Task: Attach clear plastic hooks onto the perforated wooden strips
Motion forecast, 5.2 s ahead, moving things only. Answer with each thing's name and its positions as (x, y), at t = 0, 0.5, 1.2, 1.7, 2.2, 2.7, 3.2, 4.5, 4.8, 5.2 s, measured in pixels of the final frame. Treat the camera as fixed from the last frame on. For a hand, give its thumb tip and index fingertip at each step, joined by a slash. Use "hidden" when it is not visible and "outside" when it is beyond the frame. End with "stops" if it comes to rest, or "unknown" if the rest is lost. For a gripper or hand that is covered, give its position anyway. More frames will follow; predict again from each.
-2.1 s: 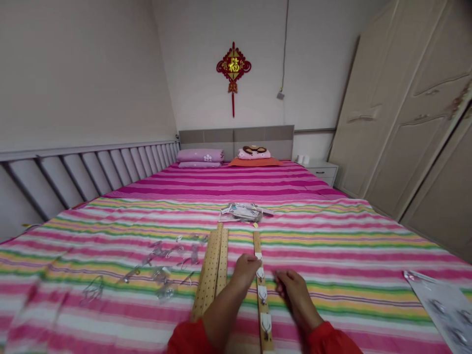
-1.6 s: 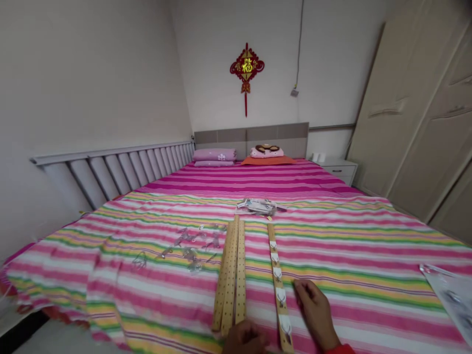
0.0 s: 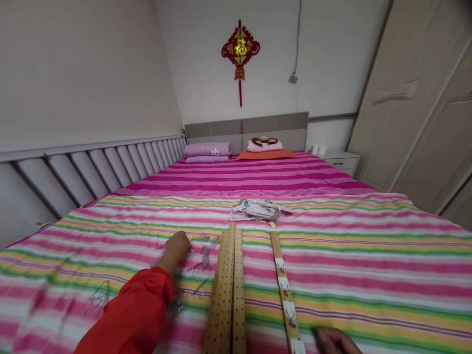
white adhesive hook: hidden (184, 229) (254, 284) outside outside outside (298, 294) (278, 247) stops
left hand: (187, 248)/(186, 242) (187, 225)/(183, 231) (253, 298)/(252, 298) outside outside outside (298, 288)/(289, 286) (274, 246)/(275, 248) stops

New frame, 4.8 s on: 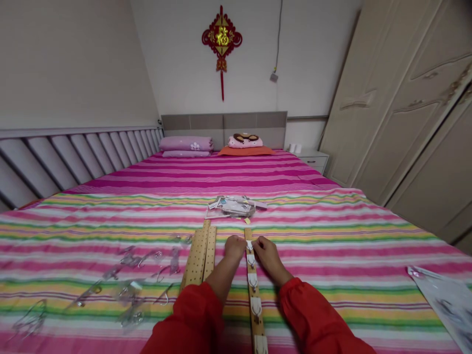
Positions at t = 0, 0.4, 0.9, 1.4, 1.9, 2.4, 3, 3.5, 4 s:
clear plastic hook: (131, 317) (131, 317) (131, 317) (141, 307) (151, 297) (178, 308) outside (252, 344) outside
left hand: (247, 244)/(248, 245) (249, 246)/(247, 246) (210, 310)/(212, 307) (126, 323)/(130, 315) (151, 301)/(154, 304) (169, 309)/(164, 319) outside (231, 324)/(232, 317) (242, 341)/(244, 349)
right hand: (252, 241)/(258, 249) (252, 242)/(258, 250) (269, 291)/(270, 294) (283, 348)/(282, 344) (290, 353)/(284, 346) (281, 343)/(276, 338) outside/(252, 342) (270, 346)/(262, 332) outside

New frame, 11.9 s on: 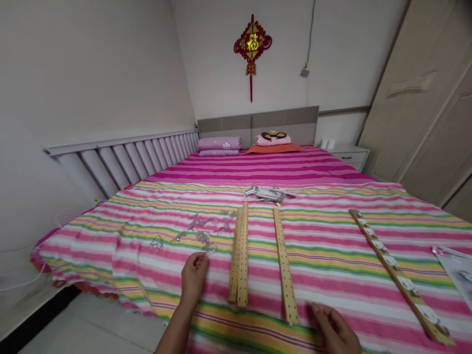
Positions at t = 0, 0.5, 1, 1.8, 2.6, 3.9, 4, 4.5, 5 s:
clear plastic hook: (209, 249) (209, 248) (210, 249) (230, 245) (302, 290) (296, 305) (295, 304) stops
left hand: (208, 256)/(205, 255) (198, 253)/(203, 249) (200, 253)/(205, 248) (204, 254)/(202, 251) (270, 290)/(267, 294) (289, 298)/(283, 306) (288, 295)/(282, 303) (286, 292)/(281, 301) (283, 293)/(280, 302)
right hand: (309, 303)/(308, 305) (228, 249)/(225, 253) (219, 245)/(216, 247) (236, 243)/(237, 244) (318, 316)/(307, 304) (306, 304)/(304, 312) (305, 303)/(304, 313) (299, 300)/(301, 310) (297, 300)/(300, 311)

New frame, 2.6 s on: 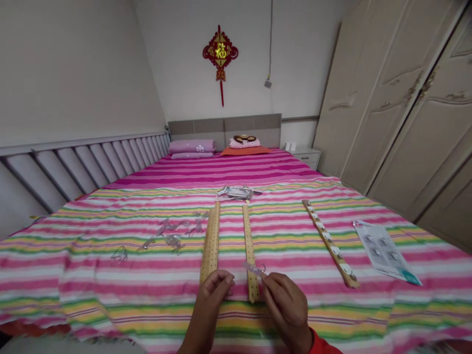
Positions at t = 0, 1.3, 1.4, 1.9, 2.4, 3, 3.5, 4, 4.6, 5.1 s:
clear plastic hook: (255, 269) (254, 285) stops
clear plastic hook: (173, 242) (173, 242) (173, 242) (173, 242) (173, 242) (173, 242) (173, 242) (173, 242) (175, 249) (184, 253)
left hand: (231, 275)/(230, 281) (250, 281)/(246, 289) (250, 279)/(245, 287) (250, 277)/(246, 286) (248, 279)/(246, 288) (248, 280)/(244, 288) (211, 265)/(207, 272) (172, 254)/(171, 252) (174, 252)/(173, 257) (183, 254)/(183, 261)
right hand: (268, 288)/(259, 279) (262, 282)/(262, 290) (262, 281)/(263, 291) (259, 281)/(262, 289) stops

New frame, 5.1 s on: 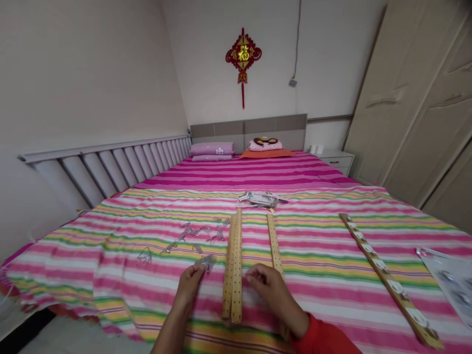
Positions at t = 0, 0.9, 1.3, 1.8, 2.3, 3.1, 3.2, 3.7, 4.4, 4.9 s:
clear plastic hook: (206, 263) (214, 263) (213, 262) (212, 263) (224, 269) (284, 280) (285, 280) (288, 278) (294, 274) (291, 286)
left hand: (206, 264)/(204, 271) (213, 259)/(211, 269) (210, 259)/(213, 266) (209, 257)/(213, 260) (209, 264)/(217, 265) (261, 282)/(257, 280) (277, 281)/(272, 280) (282, 272)/(280, 271) (277, 272)/(276, 266) (280, 279)/(284, 273)
right hand: (247, 275)/(247, 280) (221, 260)/(218, 265) (220, 262)/(217, 267) (221, 265)/(208, 253) (239, 272)/(229, 257) (294, 284)/(295, 274) (296, 284)/(297, 275) (294, 284)/(294, 283) (304, 274)/(302, 272) (301, 281)/(294, 286)

